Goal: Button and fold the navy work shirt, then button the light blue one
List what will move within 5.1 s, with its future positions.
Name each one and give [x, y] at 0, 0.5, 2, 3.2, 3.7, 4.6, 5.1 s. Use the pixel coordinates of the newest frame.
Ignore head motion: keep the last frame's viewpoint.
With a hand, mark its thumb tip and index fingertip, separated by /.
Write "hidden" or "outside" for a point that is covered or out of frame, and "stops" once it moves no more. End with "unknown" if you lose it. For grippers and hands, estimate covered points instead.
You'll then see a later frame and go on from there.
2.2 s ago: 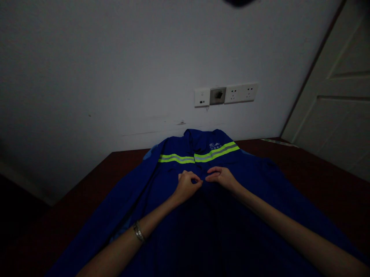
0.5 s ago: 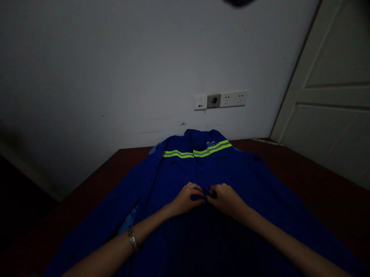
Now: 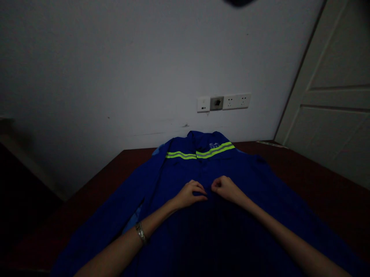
left hand: [207, 200]/[209, 196] [210, 204]/[210, 199] [209, 190]/[211, 190] [208, 191]/[210, 192] [207, 190]/[209, 190] [207, 190]/[203, 183] [206, 189]/[209, 189]

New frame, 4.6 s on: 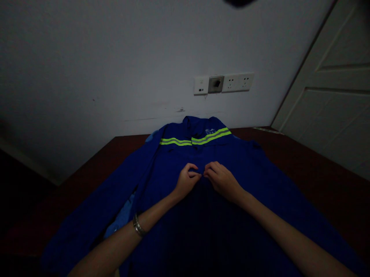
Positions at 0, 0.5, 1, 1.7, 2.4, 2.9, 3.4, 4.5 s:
navy work shirt with reflective stripe: [200, 185] [200, 186] [200, 187] [200, 189] [198, 183] [197, 180] [195, 165] [198, 177]
left hand: [201, 176]/[197, 170] [200, 176]/[203, 175] [199, 184]/[205, 184] [185, 166]/[189, 163] [168, 141]/[159, 136] [160, 136]/[157, 135] [155, 115]/[152, 114] [204, 212]/[205, 209]
right hand: [208, 175]/[205, 176] [207, 177]/[203, 176] [208, 184]/[206, 185] [213, 174]/[207, 170] unknown

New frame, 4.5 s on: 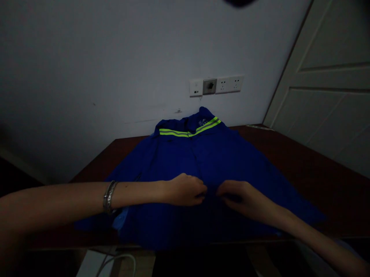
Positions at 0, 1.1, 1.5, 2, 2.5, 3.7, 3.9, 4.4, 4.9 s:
navy work shirt with reflective stripe: [195, 169] [197, 173] [201, 175] stops
left hand: [202, 199]/[203, 197] [215, 192]/[217, 195] [218, 228]/[220, 222] [215, 227]/[222, 225] [209, 209]/[214, 207] [204, 197]/[207, 196] [206, 199]/[209, 198] [205, 200]/[206, 196] [209, 201]/[203, 197]
right hand: [223, 198]/[216, 197] [218, 210]/[213, 209] [228, 198]/[240, 211] [233, 202]/[234, 205] [217, 191]/[213, 190] [215, 199]/[208, 198] [217, 194]/[211, 197] [214, 202]/[211, 201] [216, 205]/[211, 203]

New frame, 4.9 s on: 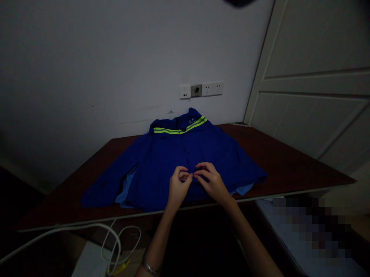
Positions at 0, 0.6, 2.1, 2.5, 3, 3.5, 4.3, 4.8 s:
left hand: [192, 174]/[188, 173] [190, 174]/[189, 178] [193, 175]/[195, 176] [192, 174]/[192, 176] [191, 173]/[194, 172] [190, 175]/[193, 174] [159, 107]/[161, 102] [140, 124]/[141, 125]
right hand: [197, 176]/[194, 175] [198, 175]/[195, 175] [199, 171]/[196, 171] [200, 175]/[194, 174] [199, 175]/[196, 168] [195, 177]/[192, 172] [197, 186]/[193, 184] [199, 192]/[191, 186]

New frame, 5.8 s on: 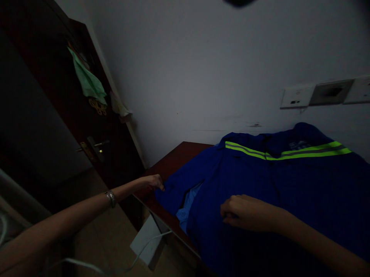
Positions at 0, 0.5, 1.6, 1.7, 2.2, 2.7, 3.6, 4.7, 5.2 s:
navy work shirt with reflective stripe: [274, 200] [274, 201] [271, 204] [271, 204] [270, 203] [267, 201] [267, 207] [269, 207] [271, 207]
left hand: [165, 191]/[162, 190] [172, 152]/[170, 153] [269, 194]/[266, 192] [269, 193]/[265, 191] [262, 188]/[257, 192] [248, 163]/[248, 165] [265, 171]/[256, 172] [268, 178]/[259, 182] [268, 179]/[262, 183]
right hand: [230, 221]/[227, 223] [241, 199]/[237, 199] [274, 192]/[265, 186] [272, 190]/[262, 183] [270, 192]/[260, 184] [271, 187]/[265, 185] [271, 176]/[269, 176] [271, 183]/[271, 176] [273, 182]/[274, 179]

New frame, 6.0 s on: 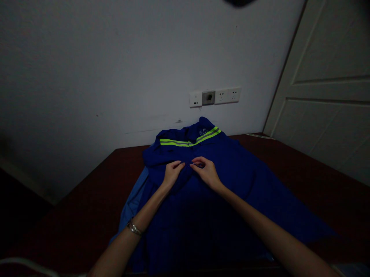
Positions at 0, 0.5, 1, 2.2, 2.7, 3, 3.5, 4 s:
left hand: [186, 164]/[186, 165] [187, 166]/[189, 165] [187, 171]/[193, 166] [191, 171]/[194, 169] [190, 169]/[192, 168] stops
right hand: [191, 165]/[192, 162] [192, 164]/[192, 161] [193, 162]/[194, 162] [193, 166]/[196, 157] [193, 166]/[192, 163] [193, 166]/[193, 164] [195, 170]/[189, 167] [194, 170]/[192, 170]

